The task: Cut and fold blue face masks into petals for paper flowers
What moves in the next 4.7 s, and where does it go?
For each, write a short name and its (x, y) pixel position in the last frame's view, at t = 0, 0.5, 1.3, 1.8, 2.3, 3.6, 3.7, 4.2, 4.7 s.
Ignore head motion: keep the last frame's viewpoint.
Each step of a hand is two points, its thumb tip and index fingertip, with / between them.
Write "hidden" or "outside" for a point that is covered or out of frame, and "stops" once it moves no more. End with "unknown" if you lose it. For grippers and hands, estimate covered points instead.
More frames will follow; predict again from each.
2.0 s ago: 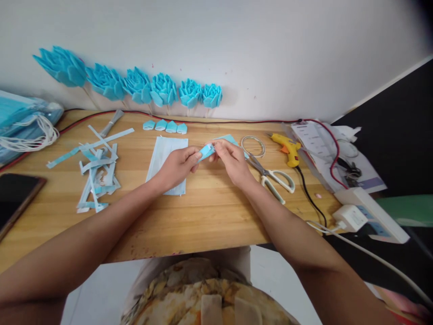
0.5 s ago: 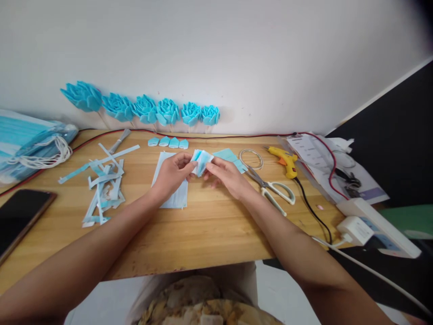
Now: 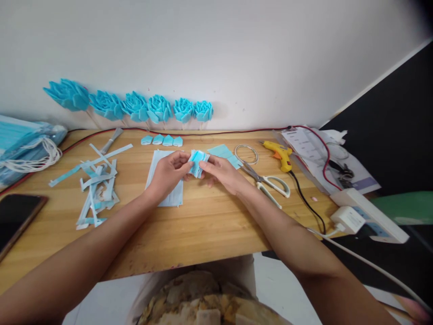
blue and white mask piece: (198, 163) (199, 163) (199, 164) (194, 165) (199, 164) (204, 166) (207, 162) (206, 160) (204, 164)
left hand: (198, 163)/(194, 160) (197, 163)/(194, 160) (195, 163)/(192, 148) (190, 162)/(188, 145) (189, 153)/(189, 141) (204, 171)/(206, 162) (201, 169)/(203, 158) (192, 162)/(195, 148) (194, 164)/(196, 148)
right hand: (197, 163)/(195, 165) (200, 164)/(202, 168) (198, 164)/(207, 171) (201, 156)/(205, 170) (200, 163)/(207, 170) (207, 155)/(206, 158) (215, 148)/(213, 150) (221, 152)/(218, 154) (208, 162)/(204, 163)

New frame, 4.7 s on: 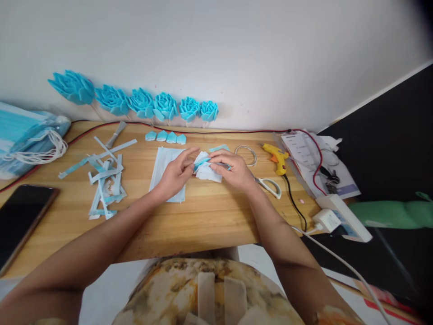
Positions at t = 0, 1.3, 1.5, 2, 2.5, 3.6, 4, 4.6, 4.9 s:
blue and white mask piece: (206, 167) (204, 169) (204, 170) (202, 170) (202, 174) stops
left hand: (197, 166)/(200, 150) (199, 164)/(205, 157) (195, 158)/(205, 159) (201, 165)/(204, 162) (201, 163)/(203, 168) (201, 164)/(206, 166) (202, 165)/(207, 168) (199, 159)/(207, 168) (200, 165)/(199, 172)

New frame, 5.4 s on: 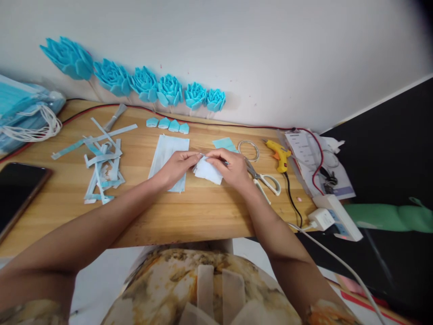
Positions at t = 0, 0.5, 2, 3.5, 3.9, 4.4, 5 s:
blue and white mask piece: (208, 170) (207, 160) (211, 160) (203, 161) stops
left hand: (205, 156)/(201, 167) (205, 157)/(206, 156) (204, 168)/(206, 144) (210, 162)/(210, 160) (207, 157)/(209, 157) stops
right hand: (207, 159)/(205, 159) (204, 161)/(210, 137) (211, 161)/(200, 143) (209, 155)/(208, 152) (220, 150)/(220, 146) (217, 151)/(215, 153) (215, 150)/(214, 148)

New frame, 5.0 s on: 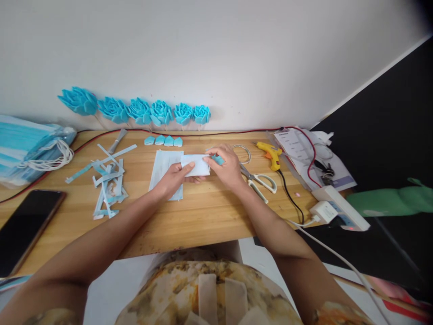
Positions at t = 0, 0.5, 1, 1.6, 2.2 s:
left hand: (197, 163)/(204, 166) (195, 163)/(200, 158) (193, 163)/(197, 159) (197, 168)/(201, 156) (194, 160)/(200, 160)

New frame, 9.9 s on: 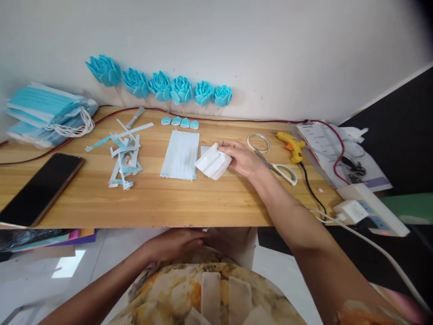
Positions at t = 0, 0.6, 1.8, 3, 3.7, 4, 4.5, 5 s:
blue and white mask piece: (213, 162) (208, 154) (203, 153) (206, 155) (205, 160) (205, 160) (206, 159) (209, 154)
right hand: (216, 150)/(216, 151) (216, 147)/(214, 149) (210, 149)/(211, 152) (211, 147)/(210, 150) (207, 152)/(206, 155) (208, 152)/(206, 153) (208, 154)/(208, 155) (206, 158)/(209, 159)

